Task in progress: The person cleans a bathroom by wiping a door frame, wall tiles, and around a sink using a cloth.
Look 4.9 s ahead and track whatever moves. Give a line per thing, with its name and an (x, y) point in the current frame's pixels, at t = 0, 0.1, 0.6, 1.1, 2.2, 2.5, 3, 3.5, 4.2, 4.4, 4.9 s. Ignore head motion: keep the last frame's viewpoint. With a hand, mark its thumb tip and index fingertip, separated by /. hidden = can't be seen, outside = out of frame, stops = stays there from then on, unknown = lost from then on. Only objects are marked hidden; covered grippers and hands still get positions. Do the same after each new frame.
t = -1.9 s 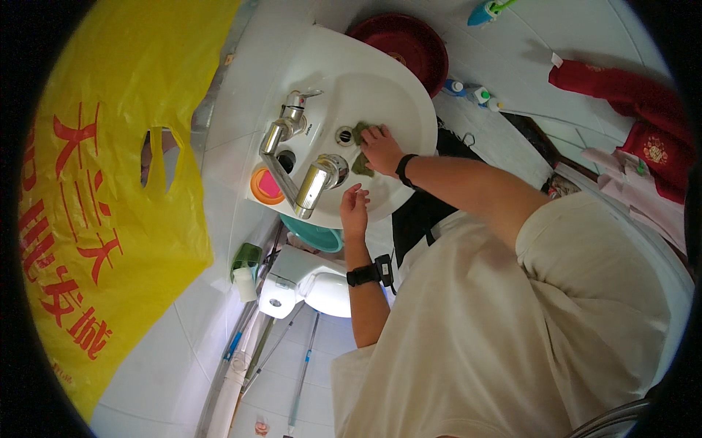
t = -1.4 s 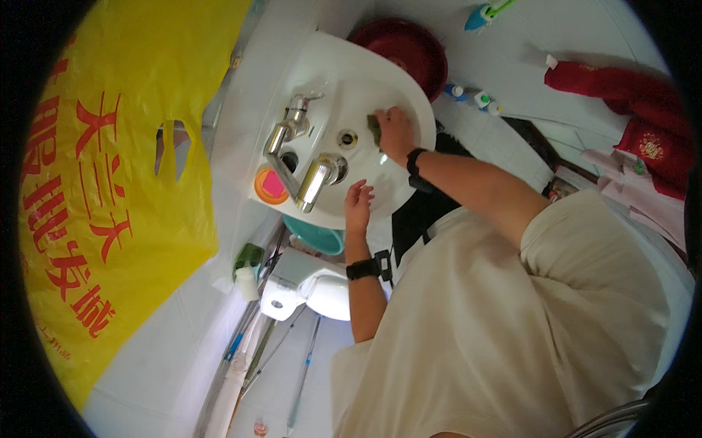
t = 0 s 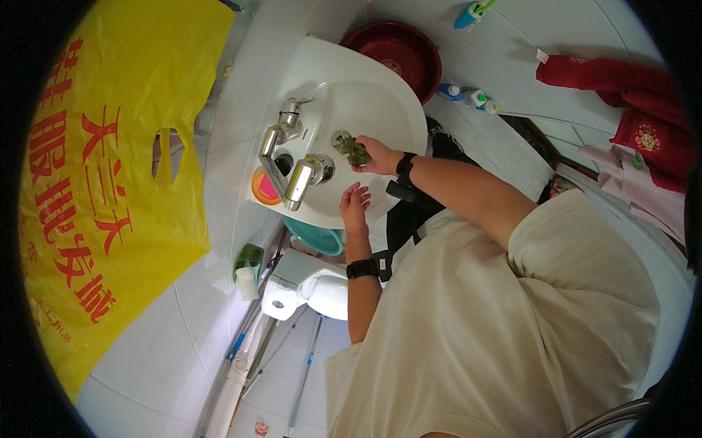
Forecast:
green cleaning cloth: (354, 151) (348, 150) (341, 156) (344, 152) (348, 150) (339, 169) (353, 163) (341, 166) (340, 170) (344, 171) (344, 161)
left hand: (355, 188)/(358, 183) (354, 190)/(357, 184) (347, 187)/(350, 181) (347, 184)/(349, 179) (333, 140)/(339, 142) (326, 154)/(331, 158) (339, 147)/(343, 147) (337, 151)/(342, 155) (335, 159)/(340, 155) (331, 160)/(339, 154) (322, 156)/(331, 161)
right hand: (350, 142)/(345, 147) (342, 138)/(339, 144) (330, 142)/(327, 153) (334, 142)/(342, 157) (402, 117)/(396, 116) (404, 121)/(399, 119) (406, 128)/(399, 122) stops

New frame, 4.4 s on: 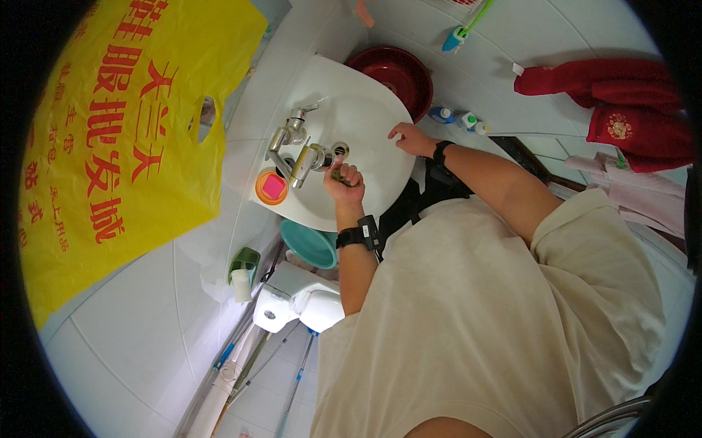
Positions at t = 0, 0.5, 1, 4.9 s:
right hand: (397, 144)/(389, 139) (400, 142)/(392, 138) (354, 131)/(347, 116) unknown

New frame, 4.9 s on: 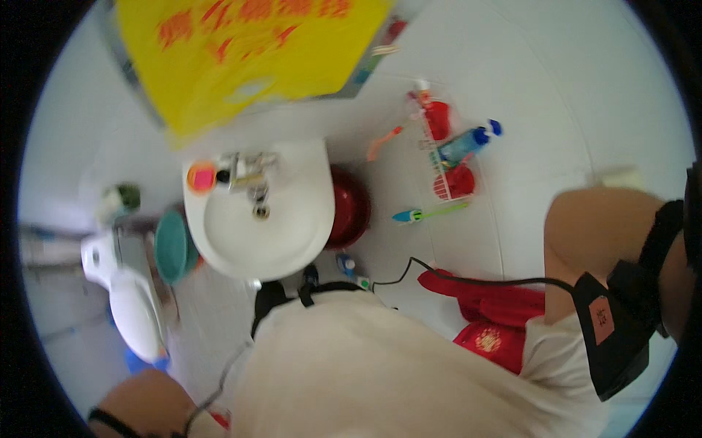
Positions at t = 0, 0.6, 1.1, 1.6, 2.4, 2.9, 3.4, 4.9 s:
green cleaning cloth: hidden hidden (157, 259) (267, 250) (271, 229) (273, 218) (255, 238) (225, 238)

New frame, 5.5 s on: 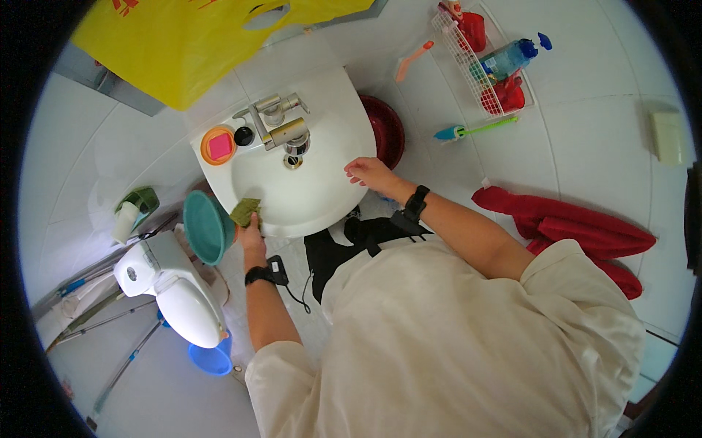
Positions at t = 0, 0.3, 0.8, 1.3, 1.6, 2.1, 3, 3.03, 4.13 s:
green cleaning cloth: (245, 211) (286, 215) (266, 214) (249, 216) (262, 215) (238, 210) (259, 227) (253, 223) (234, 181)
left hand: (264, 207)/(259, 205) (284, 212)/(288, 217) (273, 212)/(268, 213) (242, 209)/(255, 218) (278, 214)/(273, 212) (242, 207)/(240, 210) (236, 215)/(241, 218) (233, 212)/(235, 215) (244, 200)/(233, 183)
right hand: (357, 167)/(353, 168) (375, 167)/(378, 161) (372, 180)/(376, 173) (374, 182)/(377, 175) (364, 187)/(368, 183) (364, 180)/(365, 186) (365, 183)/(367, 188) (365, 183)/(367, 187) (371, 183)/(372, 186)

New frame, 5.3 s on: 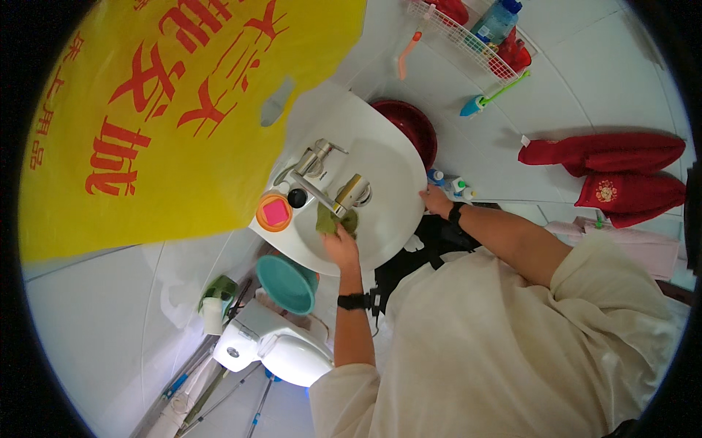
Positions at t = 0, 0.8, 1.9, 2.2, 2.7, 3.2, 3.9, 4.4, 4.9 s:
green cleaning cloth: (335, 220) (319, 183) (384, 193) (378, 213) (345, 127) (375, 262) (334, 276) (313, 330) (284, 374)
left hand: (342, 218)/(334, 210) (328, 191)/(320, 191) (383, 203)/(379, 196) (382, 218)/(381, 210) (356, 287)/(346, 281) (400, 312)/(394, 310) (433, 378)/(433, 375) unknown
right hand: (419, 190)/(420, 189) (421, 197)/(420, 199) (404, 211)/(399, 192) (385, 215)/(370, 205) (352, 140)/(344, 128) (370, 253)/(360, 258) (329, 279)/(326, 277) (304, 332)/(299, 329) (279, 375)/(276, 372)

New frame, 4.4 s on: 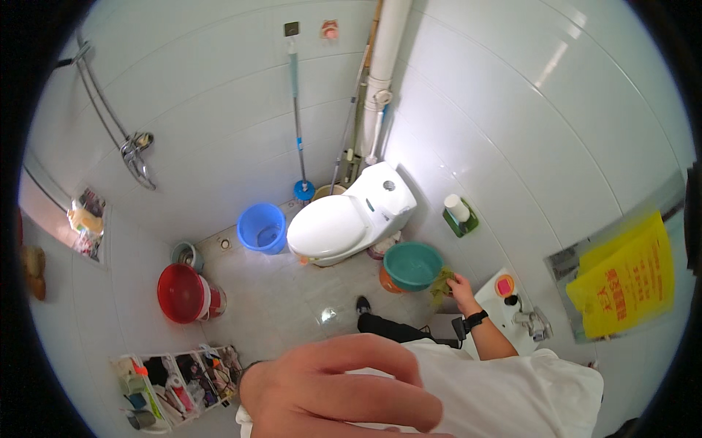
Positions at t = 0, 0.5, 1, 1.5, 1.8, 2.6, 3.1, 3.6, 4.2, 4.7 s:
green cleaning cloth: (442, 285) (383, 225) (304, 222) (240, 224) (228, 176) (145, 10) (130, 26) (170, 93) (158, 88) (180, 1)
left hand: outside (314, 213)/(314, 173) (251, 327)/(241, 320) (217, 329)/(213, 327) (201, 302)/(200, 298) (135, 148)/(133, 132) (140, 115)/(134, 101) unknown
right hand: (449, 279)/(446, 275) (387, 220)/(386, 219) (309, 219)/(306, 215) (237, 218)/(236, 215) (226, 163)/(231, 159) (138, 43)/(131, 36) (128, 50)/(125, 38) (174, 96)/(178, 91) (162, 103)/(159, 93) (156, 43)/(159, 22)

